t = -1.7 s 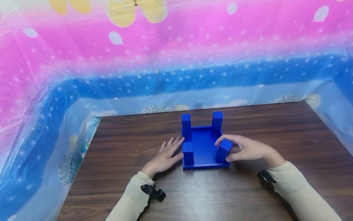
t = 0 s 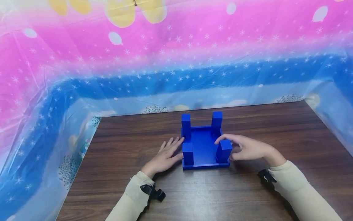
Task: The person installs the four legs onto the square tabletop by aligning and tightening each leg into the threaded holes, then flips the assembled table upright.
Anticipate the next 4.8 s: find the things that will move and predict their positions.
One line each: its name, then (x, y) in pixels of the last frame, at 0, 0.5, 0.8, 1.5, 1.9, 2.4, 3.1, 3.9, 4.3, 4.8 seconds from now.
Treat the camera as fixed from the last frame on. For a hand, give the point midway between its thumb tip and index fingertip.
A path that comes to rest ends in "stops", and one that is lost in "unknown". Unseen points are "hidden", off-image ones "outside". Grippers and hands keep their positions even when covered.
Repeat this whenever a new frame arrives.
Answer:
right hand: (218, 148) (217, 147) (217, 147) (217, 149) (217, 149) (217, 149) (215, 151) (217, 157) (213, 155) (213, 153)

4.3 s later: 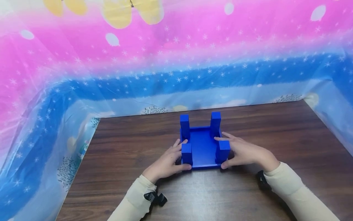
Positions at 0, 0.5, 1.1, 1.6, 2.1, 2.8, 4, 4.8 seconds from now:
blue square tabletop with attached legs: (202, 149) (202, 151) (204, 159) (206, 165) (205, 164) (203, 163) (203, 163) (203, 159)
blue square table leg: (222, 152) (222, 153) (224, 150) (224, 143) (220, 133) (217, 129) (216, 129) (218, 124)
left hand: (188, 156) (189, 156) (189, 158) (187, 156) (180, 153) (172, 141) (178, 170) (178, 164)
right hand: (212, 155) (212, 153) (214, 160) (215, 154) (213, 142) (220, 131) (211, 157) (213, 155)

